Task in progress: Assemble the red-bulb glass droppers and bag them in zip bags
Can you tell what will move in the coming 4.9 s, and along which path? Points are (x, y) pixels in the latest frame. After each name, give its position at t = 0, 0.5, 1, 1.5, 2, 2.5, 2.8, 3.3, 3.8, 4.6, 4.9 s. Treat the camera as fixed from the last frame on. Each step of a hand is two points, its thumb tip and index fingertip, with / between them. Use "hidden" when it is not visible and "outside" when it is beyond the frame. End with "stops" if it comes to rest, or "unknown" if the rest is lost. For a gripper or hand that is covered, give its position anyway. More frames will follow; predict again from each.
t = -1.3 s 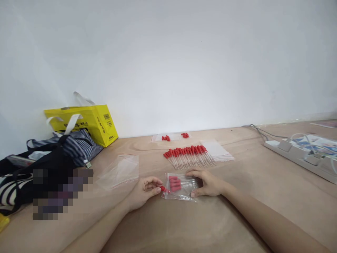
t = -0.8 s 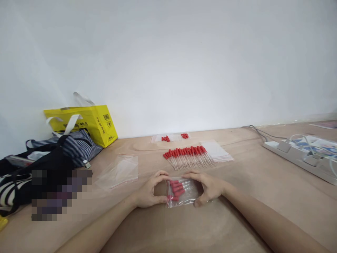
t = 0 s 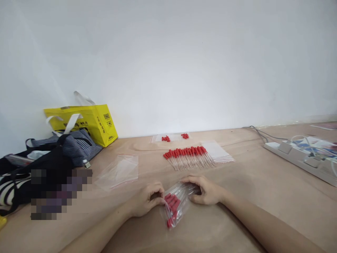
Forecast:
clear zip bag: (176, 204) (156, 195) (157, 177) (157, 176) (157, 174) (159, 172) (159, 172) (158, 173) (159, 174) (158, 171) (158, 171)
red-bulb glass dropper: (171, 221) (158, 216) hidden hidden hidden hidden hidden hidden hidden hidden hidden
left hand: (165, 201)/(162, 202) (148, 204)/(143, 212) (160, 190)/(161, 179) (156, 188)/(159, 186) (155, 188)/(157, 187) (153, 186)/(153, 183) (155, 186)/(153, 188) (154, 183)/(153, 189) (147, 190)/(153, 186) (160, 183)/(163, 182) (162, 182)/(165, 183)
right hand: (192, 200)/(179, 183) (172, 210)/(171, 188) (170, 185)/(170, 186) (169, 183)/(171, 185) (169, 176)/(168, 179) (170, 180)/(169, 180) (173, 179)/(169, 179) (174, 178)/(169, 178) (175, 179)/(171, 179) (171, 177)/(173, 182) (170, 177)/(171, 182)

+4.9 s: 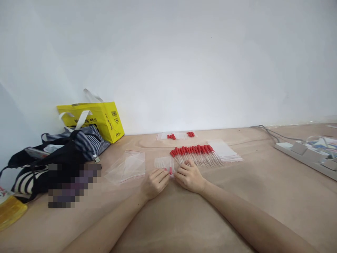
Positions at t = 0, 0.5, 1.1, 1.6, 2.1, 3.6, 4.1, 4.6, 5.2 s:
clear zip bag: (164, 167) (165, 167) (166, 166) (164, 167) (163, 167) (158, 155) stops
clear zip bag: hidden hidden hidden hidden hidden (132, 165) (141, 176) (185, 207) (184, 199)
left hand: (169, 178)/(171, 179) (169, 178)/(171, 179) (162, 174)/(162, 175) (156, 176)/(157, 176) (156, 176)/(155, 179) (130, 168)/(126, 167) (140, 168)/(146, 167) (176, 180)/(180, 173) (174, 196)/(168, 175)
right hand: (176, 174)/(177, 178) (175, 174)/(178, 178) (177, 172)/(176, 176) (173, 173)/(173, 176) (171, 171)/(172, 175) (195, 181)/(196, 183) (194, 179)/(195, 181) (192, 184)/(189, 176) (184, 213)/(182, 185)

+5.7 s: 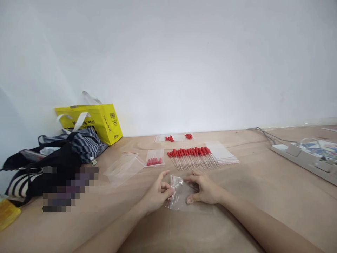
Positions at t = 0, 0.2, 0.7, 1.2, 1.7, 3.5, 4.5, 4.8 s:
clear zip bag: (182, 194) (183, 189) (187, 186) (187, 185) (187, 185) stops
red-bulb glass dropper: hidden hidden (170, 155) (172, 151) (155, 165) (185, 189) (185, 188) (184, 194)
red-bulb glass dropper: hidden hidden hidden hidden (170, 155) hidden (170, 181) (181, 185)
left hand: (178, 190)/(171, 173) (180, 184)/(173, 169) (177, 179)/(176, 172) (176, 148)/(174, 146) (156, 157)/(154, 160) unknown
right hand: (187, 207)/(183, 182) (184, 213)/(179, 173) (186, 206)/(182, 176) (188, 205)/(183, 175) (187, 206)/(182, 174) (193, 208)/(184, 178) stops

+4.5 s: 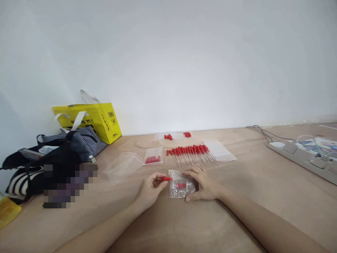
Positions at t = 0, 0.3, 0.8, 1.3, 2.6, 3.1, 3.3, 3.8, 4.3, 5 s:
red-bulb glass dropper: (167, 179) (178, 182) (181, 184) (181, 184) hidden hidden hidden hidden hidden hidden
red-bulb glass dropper: (168, 154) (168, 154) (167, 152) (156, 149) (178, 181) hidden hidden hidden hidden hidden
red-bulb glass dropper: hidden hidden hidden (171, 153) (171, 153) (171, 153) (173, 151) (172, 149) (148, 168) (163, 173)
left hand: (167, 182)/(166, 178) (173, 184)/(176, 185) (168, 153)/(167, 150) (159, 152)/(158, 146) (173, 183)/(179, 181) (170, 162)/(170, 163) (177, 152)/(175, 152) (174, 146)/(172, 145) (152, 168)/(148, 163) (167, 175)/(164, 172)

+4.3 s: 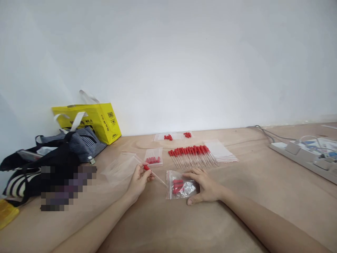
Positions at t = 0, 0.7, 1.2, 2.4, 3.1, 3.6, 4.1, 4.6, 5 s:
red-bulb glass dropper: (147, 169) (163, 174) (178, 179) hidden hidden hidden hidden hidden hidden
red-bulb glass dropper: hidden (170, 154) (170, 154) (166, 152) (149, 180) (152, 180) (169, 183) (179, 183) hidden
left hand: (152, 168)/(148, 164) (167, 176)/(164, 173) (173, 178)/(176, 182) (167, 155)/(169, 155) (148, 180)/(152, 181) (151, 181)/(155, 181) (169, 187)/(171, 183) (174, 186)/(173, 184) (174, 184)/(171, 178)
right hand: (191, 206)/(182, 177) (190, 207)/(181, 176) (191, 206)/(182, 174) (189, 204)/(182, 175) (188, 205)/(182, 176) (189, 205)/(183, 177) (188, 205)/(182, 177) (195, 195)/(190, 168) (199, 195)/(192, 170)

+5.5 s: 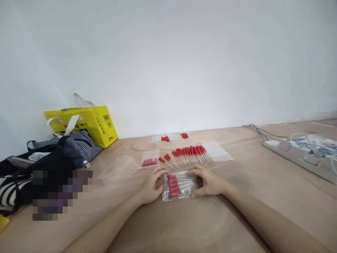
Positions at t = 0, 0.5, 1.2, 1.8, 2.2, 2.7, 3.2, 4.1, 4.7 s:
clear zip bag: (179, 186) (159, 195) (167, 178) (166, 177) (165, 177) (164, 176) (163, 177) (164, 182) (148, 163)
left hand: (162, 185)/(170, 176) (143, 205)/(142, 210) (160, 196)/(163, 192) (157, 190)/(161, 189) (156, 190)/(160, 190) (156, 189)/(160, 189) (156, 189)/(161, 189) (153, 180)/(153, 177) (147, 164)/(146, 160)
right hand: (194, 201)/(186, 175) (182, 204)/(175, 182) (184, 185)/(182, 185) (180, 182)/(184, 186) (179, 182)/(180, 184) (177, 180)/(177, 182) (163, 189)/(166, 191) (178, 187)/(178, 190) (182, 201)/(180, 199)

